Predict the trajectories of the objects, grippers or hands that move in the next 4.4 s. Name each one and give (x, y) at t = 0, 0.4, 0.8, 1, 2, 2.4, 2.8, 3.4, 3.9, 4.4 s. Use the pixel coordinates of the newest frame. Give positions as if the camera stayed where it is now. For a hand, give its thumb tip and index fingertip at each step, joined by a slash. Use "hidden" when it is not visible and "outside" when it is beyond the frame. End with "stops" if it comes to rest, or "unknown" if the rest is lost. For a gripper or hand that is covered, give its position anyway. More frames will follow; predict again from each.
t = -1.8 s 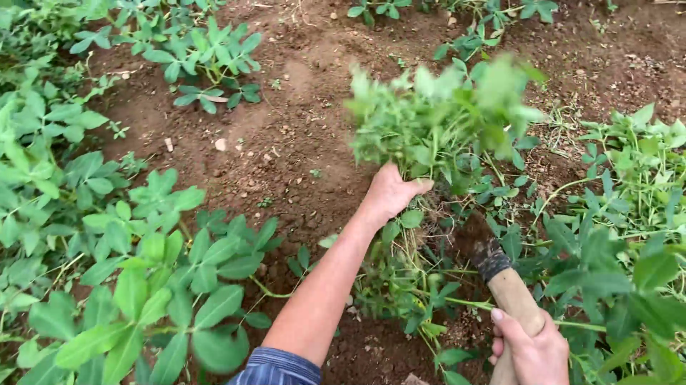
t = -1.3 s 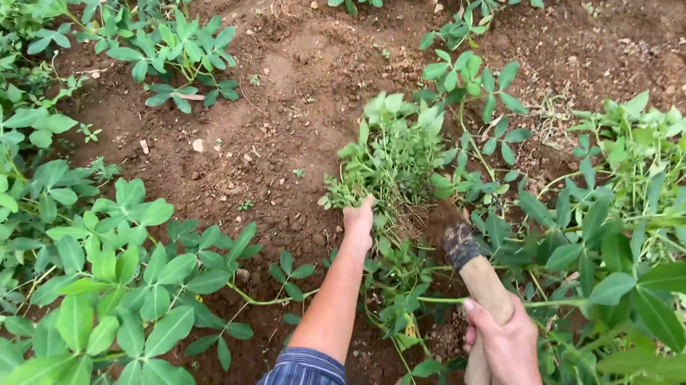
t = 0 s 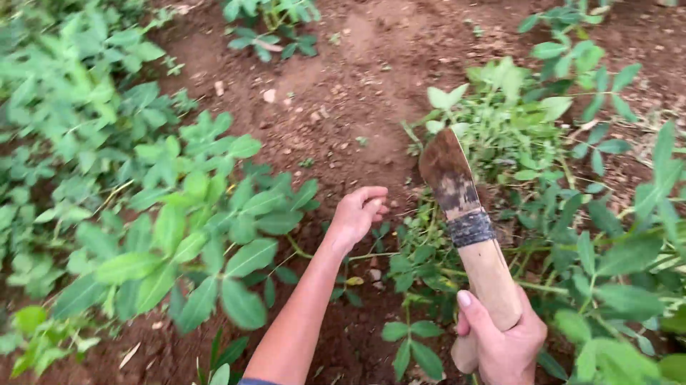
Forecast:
wooden-handled weeding knife: (473, 235) (349, 298) (227, 343) (213, 358) (86, 366) (105, 355) (192, 318) (255, 269) (271, 272) (240, 278)
handful of leafy green weeds: hidden hidden hidden hidden hidden hidden hidden (197, 268) (197, 278) (169, 300)
left hand: (377, 200)/(382, 191) (308, 306)/(315, 300) (188, 348)/(185, 337) (150, 366)/(147, 359) (140, 354)/(137, 349) (137, 355)/(134, 349) (131, 354)/(129, 352) (189, 287)/(190, 254) (198, 278)/(193, 271) (176, 302)/(169, 301)
right hand: (465, 296)/(476, 282) (375, 355)/(371, 322) (252, 374)/(257, 338) (232, 371)/(243, 362) (92, 381)/(112, 354) (114, 371)/(129, 344) (204, 333)/(212, 328) (268, 279)/(277, 284) (300, 287)/(289, 283) (231, 298)/(240, 296)

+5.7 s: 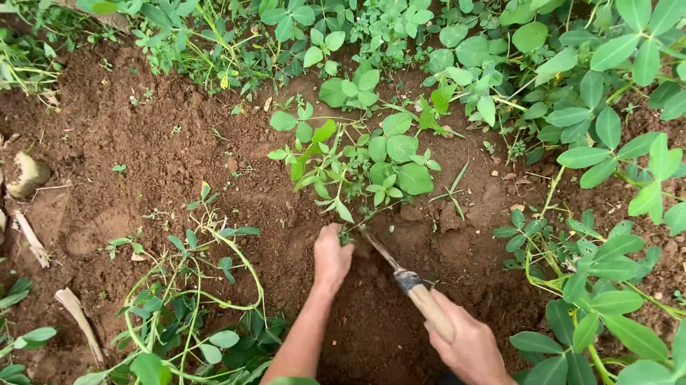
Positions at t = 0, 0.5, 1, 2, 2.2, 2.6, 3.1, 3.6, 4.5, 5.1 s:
wooden-handled weeding knife: (413, 288) (444, 261) (475, 291) (394, 265) (453, 279) (479, 268) (450, 270) (601, 302) (461, 139) (425, 113)
handful of leafy green weeds: (346, 234) (415, 205) (346, 220) (334, 230) (367, 215) (449, 201) (395, 220) (412, 206) (330, 230) (271, 340)
left hand: (347, 242)/(342, 227) (402, 209)/(412, 194) (340, 226)/(345, 221) (327, 237)/(331, 222) (368, 222)/(369, 227) (434, 205)/(454, 189) (389, 229)/(394, 209) (425, 217)/(411, 204) (337, 229)/(335, 237) (251, 352)/(257, 340)
right hand: (434, 318)/(443, 293) (448, 284)/(448, 290) (480, 329)/(485, 330) (404, 294)/(408, 289) (463, 320)/(466, 326) (488, 300)/(484, 304) (456, 310)/(476, 276) (593, 342)/(597, 335) (475, 161)/(491, 135) (446, 102)/(447, 100)

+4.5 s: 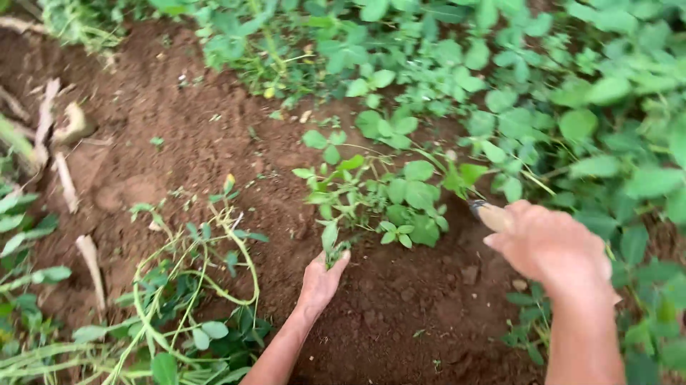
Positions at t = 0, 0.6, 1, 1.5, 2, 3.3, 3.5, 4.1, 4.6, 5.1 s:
wooden-handled weeding knife: (483, 211) (455, 175) (458, 174) (457, 196) (525, 262) (408, 177) (394, 142) (477, 256) (446, 260) (432, 207)
handful of leafy green weeds: (337, 251) (258, 335) (226, 268) (284, 167) (332, 126) (374, 105) (384, 110) (343, 134) (403, 141) (377, 152)
left hand: (343, 253)/(340, 258) (238, 342)/(246, 332) (233, 284)/(212, 292) (273, 173)/(271, 168) (323, 129)/(326, 116) (371, 114)/(370, 97) (373, 117)/(375, 102) (337, 151)/(342, 147) (382, 148)/(386, 147) (377, 150)/(386, 144)
right hand: (491, 238)/(514, 214) (478, 173)/(480, 168) (474, 177)/(482, 166) (469, 209)/(482, 200) (537, 260)/(520, 258) (410, 192)/(415, 195) (394, 158)/(394, 166) (446, 289)/(446, 286) (443, 293)/(443, 289) (426, 236)/(433, 233)

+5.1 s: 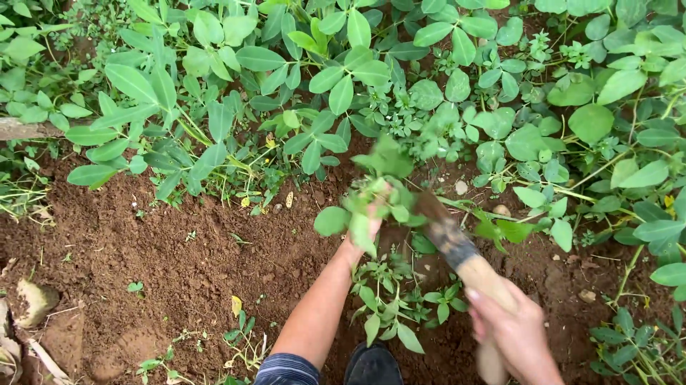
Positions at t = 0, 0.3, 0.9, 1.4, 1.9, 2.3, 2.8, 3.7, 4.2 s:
wooden-handled weeding knife: (466, 260) (465, 260) (512, 362) (439, 324) (477, 341) (445, 328) (465, 333) (501, 358) (508, 347)
handful of leafy green weeds: (372, 201) (298, 204) (425, 302) (372, 222) (357, 210) (449, 267) (348, 211) (447, 236) (513, 269)
left hand: (371, 198)/(378, 190) (331, 188)/(333, 190) (384, 273)/(394, 252) (371, 240)/(371, 235) (375, 249)/(363, 223) (394, 264)/(416, 247) (362, 249)/(369, 235) (417, 278)/(430, 267) (460, 274)/(470, 251)
right hand: (477, 299)/(479, 288) (470, 296)/(471, 282) (522, 373)/(517, 368) (449, 354)/(449, 341) (471, 354)/(473, 342) (467, 354)/(465, 356) (480, 370)/(487, 344) outside/(518, 372) (518, 374)/(514, 373)

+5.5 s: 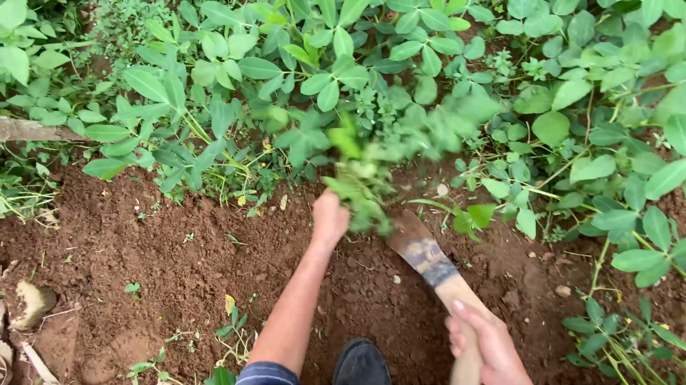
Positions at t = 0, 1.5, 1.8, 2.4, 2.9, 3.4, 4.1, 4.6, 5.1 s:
wooden-handled weeding knife: (445, 280) (413, 298) (380, 265) (416, 279) (507, 336) (484, 289) (445, 305) (455, 269) (443, 220)
handful of leafy green weeds: (362, 184) (259, 194) (351, 220) (276, 213) (452, 247) (463, 205) (324, 182) (459, 216) (400, 147)
left hand: (340, 204)/(345, 194) (280, 221)/(275, 221) (314, 235)/(303, 212) (289, 232)/(290, 226) (417, 278)/(426, 267) (421, 223)/(433, 204) (345, 196)/(344, 188) (401, 217)/(410, 209) (394, 176)/(389, 157)
right hand: (452, 299)/(448, 301) (420, 328)/(424, 309) (386, 279)/(385, 281) (428, 307)/(432, 307) (452, 286)/(446, 276) (496, 323)/(492, 325) (463, 341)/(471, 313) (463, 294)/(459, 296) (453, 248)/(450, 251)

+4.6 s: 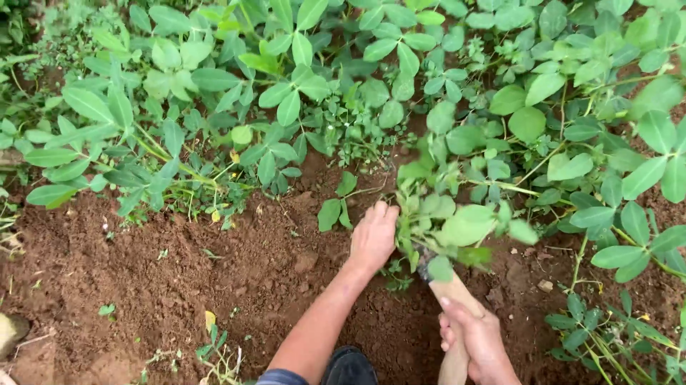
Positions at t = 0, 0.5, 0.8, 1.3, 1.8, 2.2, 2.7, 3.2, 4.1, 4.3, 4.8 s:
wooden-handled weeding knife: (435, 275) (420, 226) (422, 218) (406, 221) (456, 254) (468, 267) (549, 256) (515, 223) (512, 187) (536, 171) (555, 179)
handful of leafy green weeds: (437, 219) (373, 151) (420, 152) (367, 137) (389, 159) (393, 168) (441, 133) (459, 75) (506, 110) (515, 97) (511, 55)
left hand: (379, 223)/(388, 215) (369, 182)/(363, 162) (384, 178)/(389, 155) (375, 160)/(374, 163) (409, 186)/(408, 193) (420, 202)/(415, 210) (427, 173)/(420, 166) (445, 111)/(433, 97) (458, 104)/(472, 97) (461, 109)/(471, 100) (481, 82)/(483, 86)
right hand: (443, 300)/(440, 302) (431, 255)/(429, 257) (428, 237)/(428, 239) (412, 257)/(423, 248) (459, 289)/(467, 268) (473, 300)/(476, 280) (545, 297)/(539, 281) (515, 254)/(515, 251) (504, 217)/(511, 214) (521, 198)/(525, 204) (536, 206)/(541, 212)

